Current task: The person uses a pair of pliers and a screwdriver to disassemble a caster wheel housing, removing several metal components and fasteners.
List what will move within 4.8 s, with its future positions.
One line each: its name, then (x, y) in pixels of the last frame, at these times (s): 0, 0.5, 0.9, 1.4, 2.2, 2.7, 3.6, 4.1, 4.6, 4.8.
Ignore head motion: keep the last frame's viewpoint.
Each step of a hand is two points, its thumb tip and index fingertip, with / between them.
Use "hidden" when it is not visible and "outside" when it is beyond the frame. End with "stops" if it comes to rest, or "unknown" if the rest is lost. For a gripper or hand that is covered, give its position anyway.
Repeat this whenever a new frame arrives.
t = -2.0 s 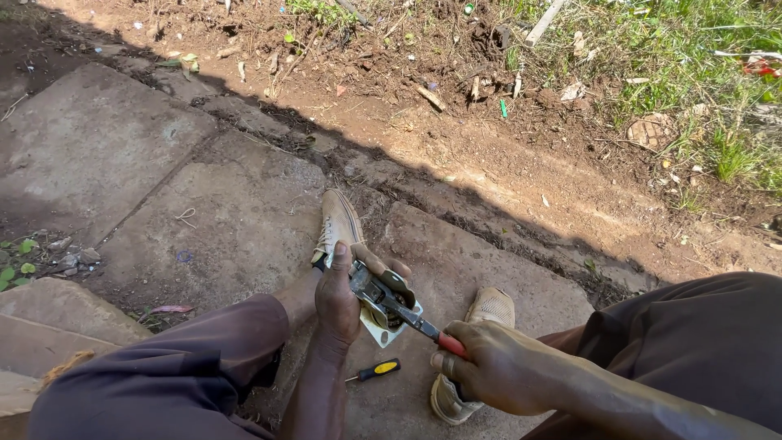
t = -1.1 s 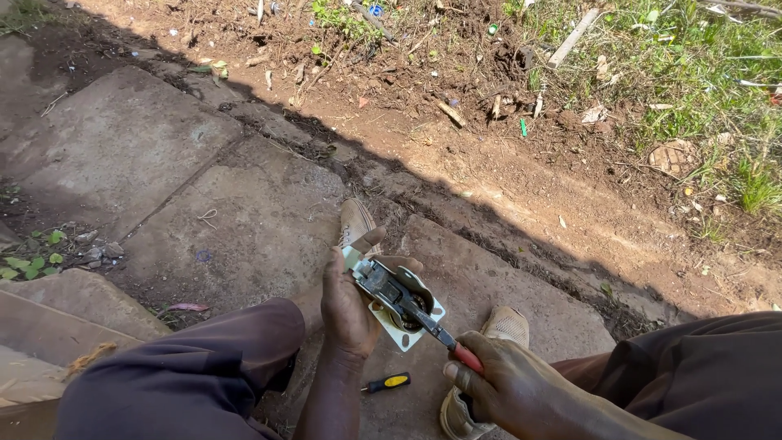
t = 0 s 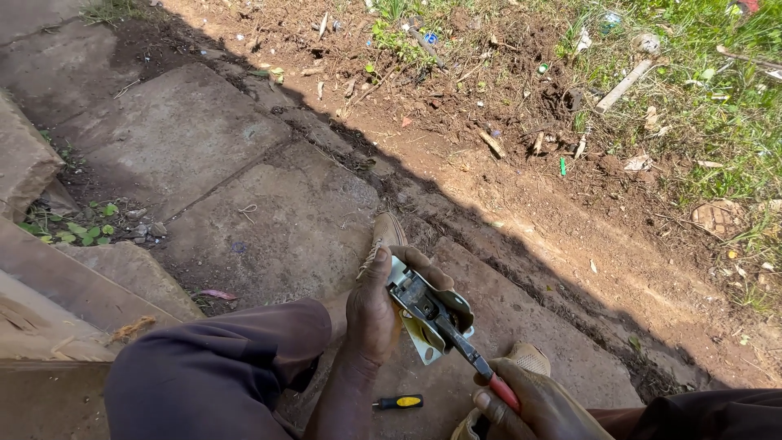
metal caster wheel housing: (428, 310) (427, 321) (435, 321) (432, 330) (449, 310) (450, 308) (473, 332) (460, 314) (489, 331) (501, 320)
red-handled pliers: (474, 361) (474, 365) (481, 362) (483, 375) (493, 376) (498, 375) (577, 321) (574, 305) (554, 308) (561, 322)
left hand: (381, 252)/(423, 261) (392, 261)/(433, 261) (398, 274)/(427, 279) (401, 272)/(452, 254) (434, 300)/(424, 239) (449, 315)/(420, 245) (502, 363)/(492, 289) (450, 304)/(448, 249) (463, 295)/(490, 283) (487, 311)/(512, 294)
right hand: (476, 395)/(471, 383) (479, 401)/(469, 381) (483, 398)/(472, 377) (481, 408)/(469, 391) (485, 397)/(468, 390) (487, 399)/(462, 364) (573, 323)/(571, 286) (550, 330)/(533, 316) (517, 332)/(527, 312) (527, 329)/(538, 324)

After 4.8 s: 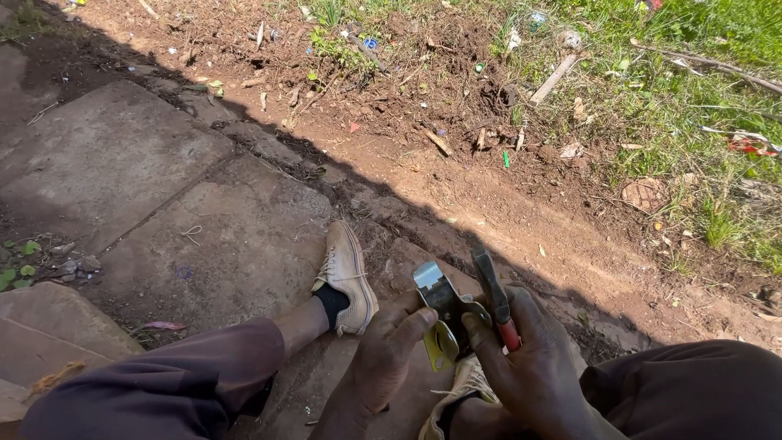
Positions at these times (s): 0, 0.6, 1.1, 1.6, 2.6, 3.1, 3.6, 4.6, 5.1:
metal caster wheel housing: (444, 314) (429, 325) (409, 341) (377, 375) (370, 418) outside outside outside outside
red-handled pliers: (499, 308) (484, 336) (489, 314) (463, 349) (433, 385) (413, 439) outside (404, 433) outside
left hand: (428, 307)/(454, 287) (428, 316)/(442, 296) (408, 329)/(420, 312) (376, 362)/(381, 339) (371, 395)/(377, 382) outside outside outside outside
right hand: (469, 319)/(478, 312) (446, 359)/(455, 331) (478, 345)/(481, 333) (475, 361)/(485, 365) (443, 400)/(443, 362) outside/(436, 419) (416, 436)/(419, 411) (406, 419)/(411, 383) (421, 432)/(417, 386)

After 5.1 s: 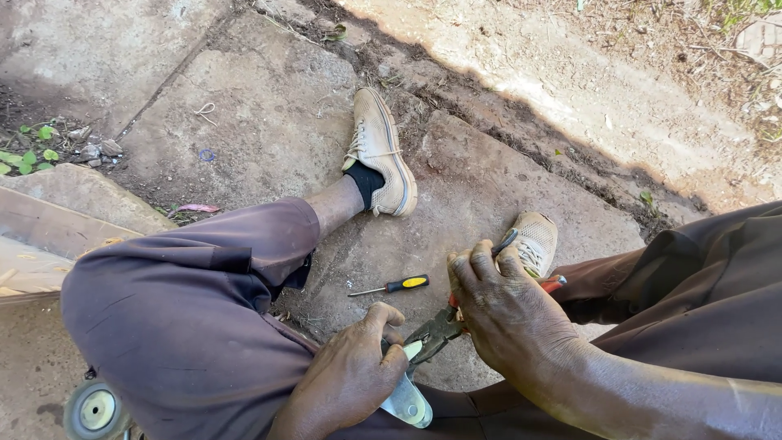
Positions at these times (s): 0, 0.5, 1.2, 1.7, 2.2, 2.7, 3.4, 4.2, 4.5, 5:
metal caster wheel housing: (403, 385) (406, 389) (404, 389) (403, 386) (387, 241) (395, 193) (363, 185) stops
red-handled pliers: (452, 318) (456, 324) (460, 336) (457, 331) (468, 281) (464, 254) (447, 244) (449, 255) (449, 255) (451, 267)
left hand: (397, 351)/(399, 324) (405, 360)/(406, 328) (409, 369)/(419, 339) (401, 367)/(417, 344) (329, 255)/(335, 234) (341, 178)/(435, 160) (301, 175)/(381, 146) (304, 175)/(383, 148) stops
right hand: (467, 311)/(463, 267) (469, 307)/(472, 292) (472, 331)/(463, 285) (473, 335)/(474, 307) (487, 305)/(500, 309) (479, 297)/(486, 296) (472, 281)/(446, 226) (486, 307)/(438, 265) (484, 307)/(462, 291) (461, 300)/(479, 304)

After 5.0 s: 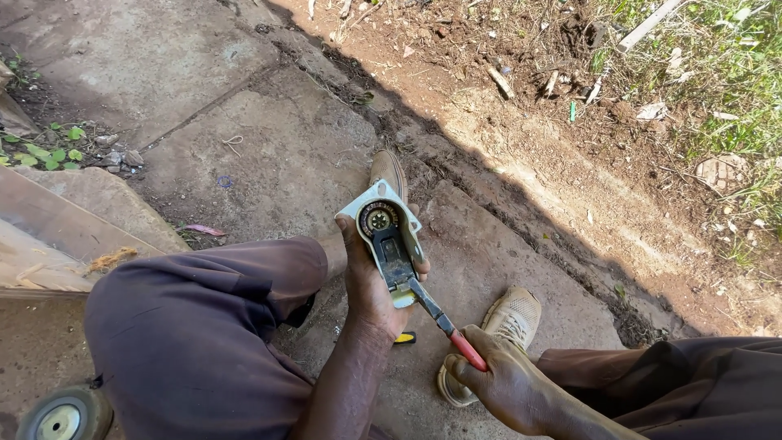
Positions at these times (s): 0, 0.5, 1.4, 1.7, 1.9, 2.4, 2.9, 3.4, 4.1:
metal caster wheel housing: (386, 240) (370, 242) (379, 235) (370, 236) (367, 237) (370, 239) (352, 238) (372, 236) (369, 243)
red-handled pliers: (447, 328) (437, 320) (444, 321) (432, 321) (434, 320) (431, 325) (441, 318) (440, 321) (431, 332)
left hand: (335, 223)/(411, 212) (323, 225)/(400, 214) (333, 223)/(403, 222) (322, 232)/(389, 223) (319, 233)/(388, 223) (328, 238)/(388, 222) (306, 231)/(378, 206) (324, 235)/(395, 207) (322, 240)/(384, 208)
right hand: (452, 362)/(469, 368) (459, 363)/(463, 364) (463, 370)/(453, 362) (442, 367)/(432, 340) (445, 366)/(440, 347) (447, 363)/(453, 353) (463, 366)/(441, 322) (459, 366)/(435, 316) (439, 363)/(449, 355)

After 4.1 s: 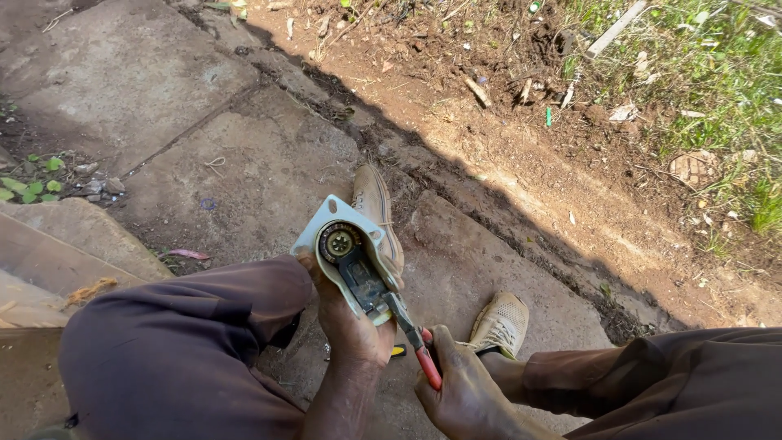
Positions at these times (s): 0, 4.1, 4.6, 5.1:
metal caster wheel housing: (348, 257) (341, 310) (351, 309) (333, 264)
red-handled pliers: (417, 341) hidden (364, 414) (371, 413)
left hand: (301, 256)/(362, 221) (369, 261)/(347, 279) (342, 248)/(330, 279) (298, 206)/(326, 239)

